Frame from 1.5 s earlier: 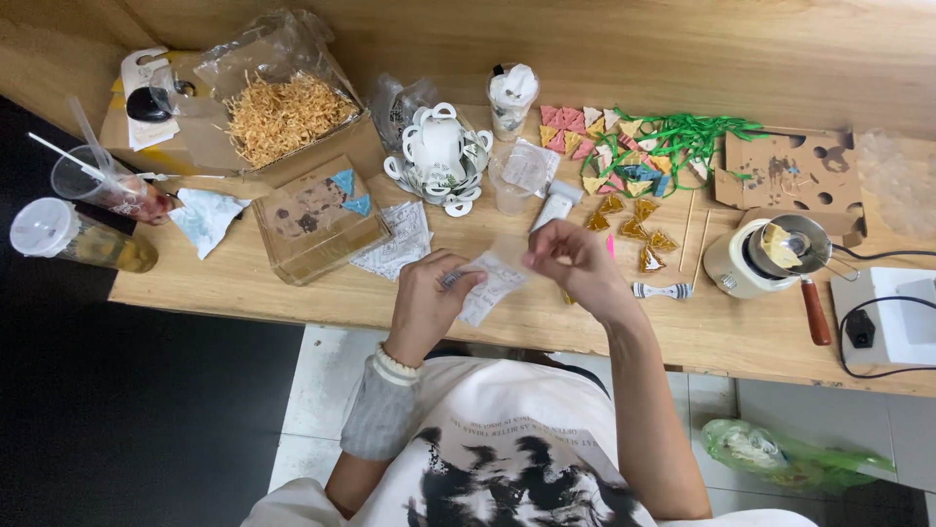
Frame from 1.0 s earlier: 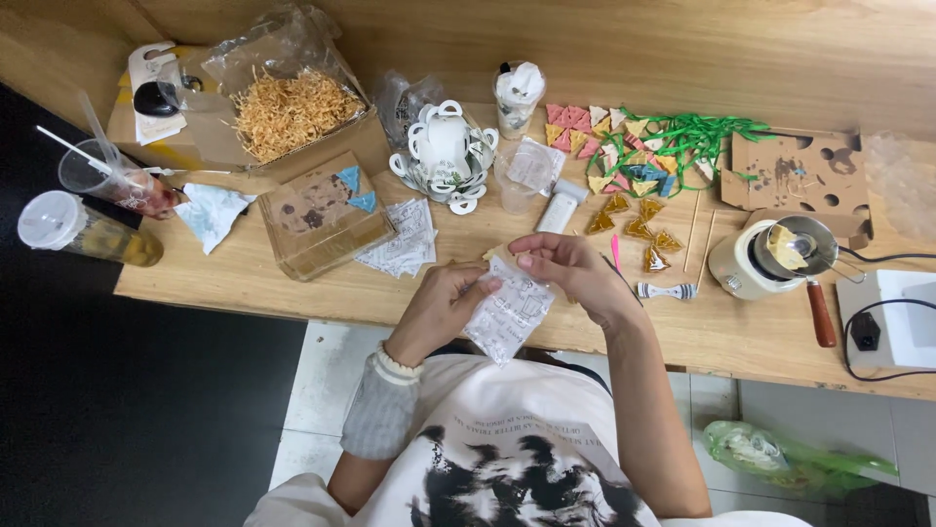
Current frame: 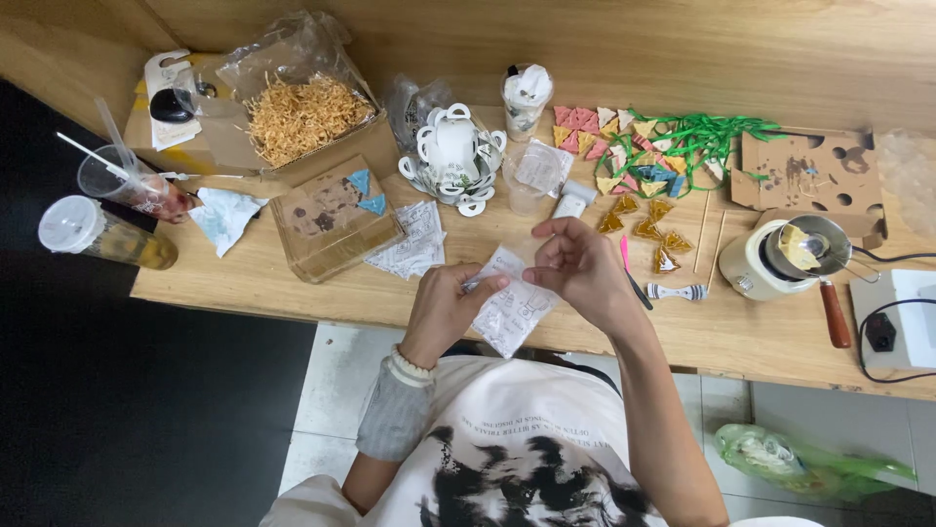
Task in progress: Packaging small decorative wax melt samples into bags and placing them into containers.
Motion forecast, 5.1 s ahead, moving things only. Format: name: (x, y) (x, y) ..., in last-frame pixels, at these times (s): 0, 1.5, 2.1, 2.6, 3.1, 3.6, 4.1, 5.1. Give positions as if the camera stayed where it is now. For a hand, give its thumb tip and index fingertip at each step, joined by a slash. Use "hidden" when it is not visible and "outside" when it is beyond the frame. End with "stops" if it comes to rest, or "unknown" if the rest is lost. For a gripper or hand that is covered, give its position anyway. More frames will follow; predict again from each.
small translucent printed bag: (512, 303) (466, 239) (438, 259) (382, 275) (396, 253) (457, 262) (470, 266) (479, 260)
pale yellow triangular wax melt: hidden hidden (502, 254) (502, 254) (505, 263) (546, 288) (549, 286) (528, 261)
left hand: (506, 279)/(493, 287) (381, 259)/(448, 201) (430, 243)/(448, 215) (343, 255)/(381, 239) (355, 237)/(386, 202) (454, 250)/(445, 200) (466, 258)/(461, 208) (468, 250)/(466, 208)
right hand: (527, 279)/(535, 240) (538, 233)/(502, 211) (498, 266)/(465, 261) (510, 275)/(516, 242) (493, 274)/(490, 252) (552, 271)/(507, 271) (555, 263)/(532, 268) (521, 271)/(547, 253)

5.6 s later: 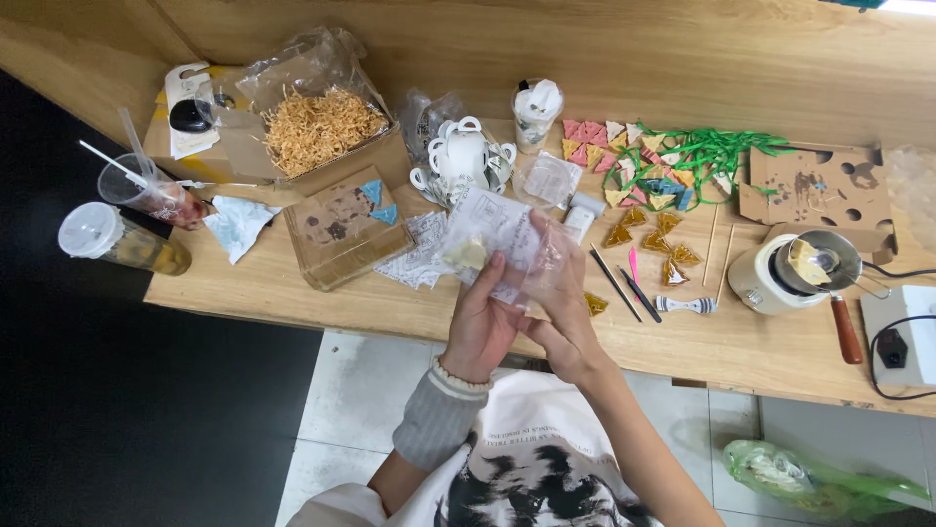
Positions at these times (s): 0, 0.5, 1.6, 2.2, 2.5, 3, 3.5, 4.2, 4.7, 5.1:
small translucent printed bag: (494, 246) (541, 290) (526, 274) (529, 282) (508, 305) (536, 257) (519, 269) (574, 246) (588, 240) (527, 241)
pale yellow triangular wax melt: (468, 255) (548, 315) (535, 290) (524, 299) (520, 315) hidden hidden (569, 248) (585, 236) (533, 241)
white and green leaf-print folding gift box: (462, 155) (462, 155) (462, 155) (462, 155) (462, 155) (462, 155) (462, 155) (466, 152) (475, 116) (518, 227)
left hand: (494, 258)/(515, 238) (466, 267)/(504, 257) (509, 262)/(510, 259) (514, 283)/(517, 245) (508, 278)/(493, 274) (512, 279)/(498, 241) (519, 279)/(510, 229) (467, 171)/(456, 157) (455, 154)/(462, 155) (505, 335)/(492, 305)
right hand: (513, 310)/(504, 276) (573, 292)/(579, 289) (567, 263)/(568, 253) (534, 300)/(530, 268) (530, 303)/(530, 287) (546, 266)/(547, 256) (534, 269)/(535, 269) (571, 260)/(577, 244) (600, 241)/(584, 233) (541, 251)/(524, 252)

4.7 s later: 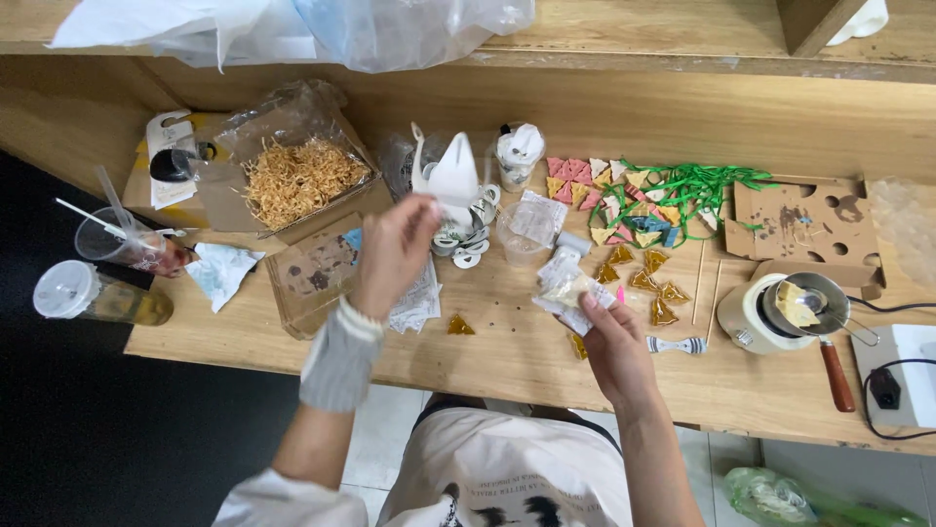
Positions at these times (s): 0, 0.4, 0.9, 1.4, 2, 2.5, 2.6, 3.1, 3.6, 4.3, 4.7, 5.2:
small translucent printed bag: (572, 296) (511, 299) (564, 313) (491, 335) (494, 344) hidden hidden hidden hidden hidden hidden hidden
pale yellow triangular wax melt: (569, 293) (517, 299) (504, 314) (490, 331) (489, 341) hidden hidden hidden hidden hidden hidden hidden
white and green leaf-print folding gift box: (453, 176) (501, 290) (466, 313) (485, 345) (484, 355) (482, 344) (491, 357) (511, 368) (517, 378) (524, 366) (443, 362) (254, 363)
left hand: (434, 210)/(441, 208) (491, 408)/(476, 376) (427, 321)/(451, 305) (470, 346)/(466, 321) (482, 347)/(439, 290) (488, 349)/(442, 289) (487, 356)/(449, 286) (498, 357)/(487, 334) (534, 377)/(507, 319) (510, 364)/(517, 306) (465, 389)/(428, 301) (283, 357)/(250, 321)
right hand: (584, 298)/(567, 288) (524, 309)/(507, 309) (559, 333)/(572, 322) (498, 347)/(519, 312) (520, 379)/(525, 316) (505, 389)/(500, 326) (536, 360)/(554, 300) (537, 350)/(530, 302) (539, 356)/(524, 341) (561, 318)/(546, 309) (491, 292)/(458, 306) (353, 226)/(345, 217)

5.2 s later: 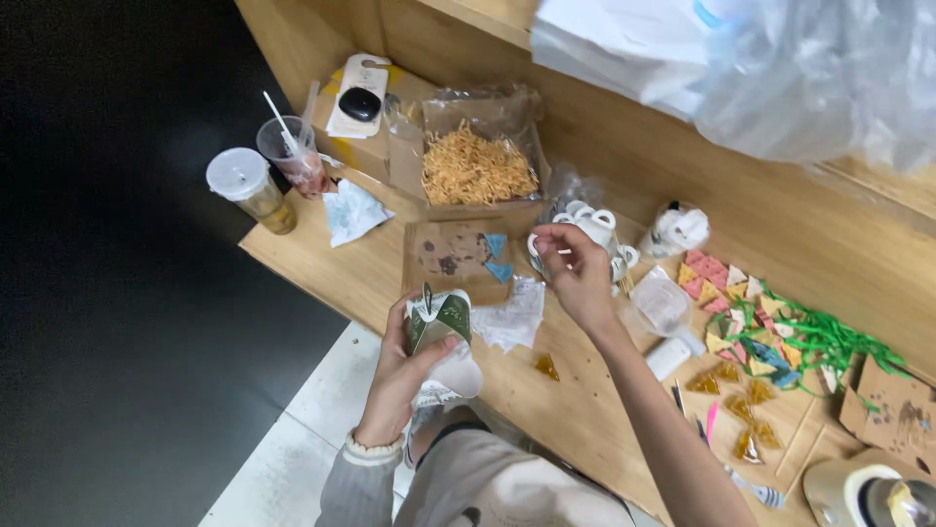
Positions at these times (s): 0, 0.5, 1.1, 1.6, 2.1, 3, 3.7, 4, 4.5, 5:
white and green leaf-print folding gift box: (440, 340) (306, 231) (345, 211) (424, 161) (415, 142) (399, 126) (388, 120) (378, 113) (390, 119) (385, 100)
clump of tan shredded paper: hidden (488, 142) (508, 107) (410, 139) (396, 116) (370, 82) (382, 102) (388, 111) (400, 117) (392, 95)
left hand: (455, 342)/(428, 293) (315, 231)/(294, 195) (349, 206)/(329, 175) (437, 176)/(412, 130) (407, 152)/(424, 107) (391, 139)/(416, 95) (379, 140)/(407, 90) (381, 134)/(411, 99) (385, 132)/(407, 95) (379, 106)/(401, 72)
right hand: (543, 245)/(538, 233) (490, 156)/(485, 149) (504, 105)/(514, 104) (436, 140)/(422, 116) (411, 162)/(406, 142) (382, 95)/(406, 26) (406, 122)/(448, 64) (377, 99)/(426, 53) (420, 105)/(467, 57) (492, 165)/(513, 172)

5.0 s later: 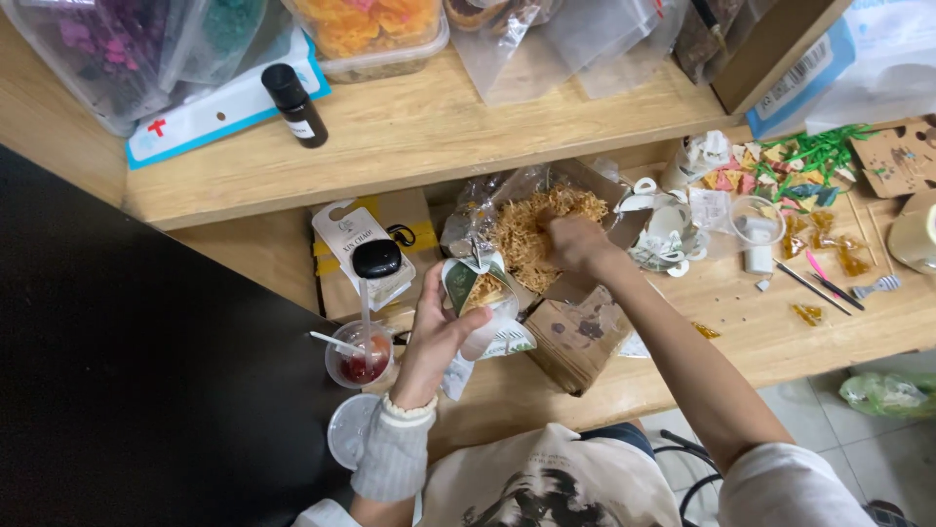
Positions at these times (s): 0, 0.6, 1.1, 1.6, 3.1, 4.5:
white and green leaf-print folding gift box: (481, 300) (493, 301) (501, 285) (506, 281) (511, 287) (517, 292)
clump of tan shredded paper: (484, 290) (496, 291) (507, 274) hidden hidden hidden
clump of tan shredded paper: hidden (585, 203) (578, 179) (518, 287) (523, 286) (527, 290)
left hand: (488, 312)/(463, 261) (501, 314)/(477, 263) (509, 296)/(485, 252) (492, 294)/(477, 234) (507, 285)/(489, 237) (528, 295)/(505, 267)
right hand: (545, 258)/(562, 248) (603, 204)/(601, 199) (610, 178)/(607, 173) (568, 324)/(554, 318) (529, 320)/(529, 233) (525, 314)/(550, 213)

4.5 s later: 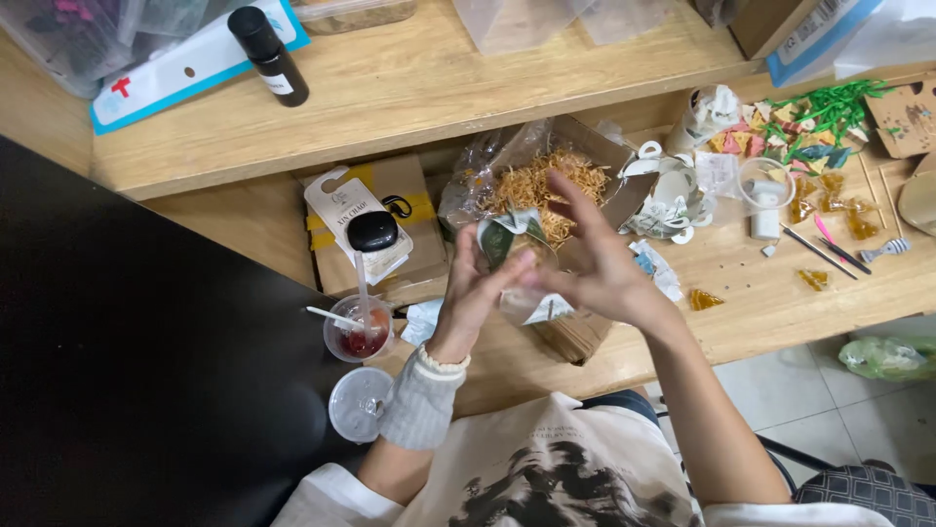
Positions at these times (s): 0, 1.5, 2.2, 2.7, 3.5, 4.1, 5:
white and green leaf-print folding gift box: (516, 259) (582, 286) (602, 321) (733, 315) (694, 275) (717, 282) (704, 292)
left hand: (527, 261)/(503, 233) (553, 293)/(548, 243) (572, 305)/(579, 284) (716, 305)/(708, 282) (680, 252)/(661, 247) (709, 264)/(676, 256) (696, 274)/(660, 273)
right hand: (526, 280)/(553, 173) (579, 292)/(598, 276) (608, 333)/(617, 306) (772, 324)/(775, 301) (783, 180)/(783, 178) (765, 181)/(778, 178) (789, 155)/(791, 155)

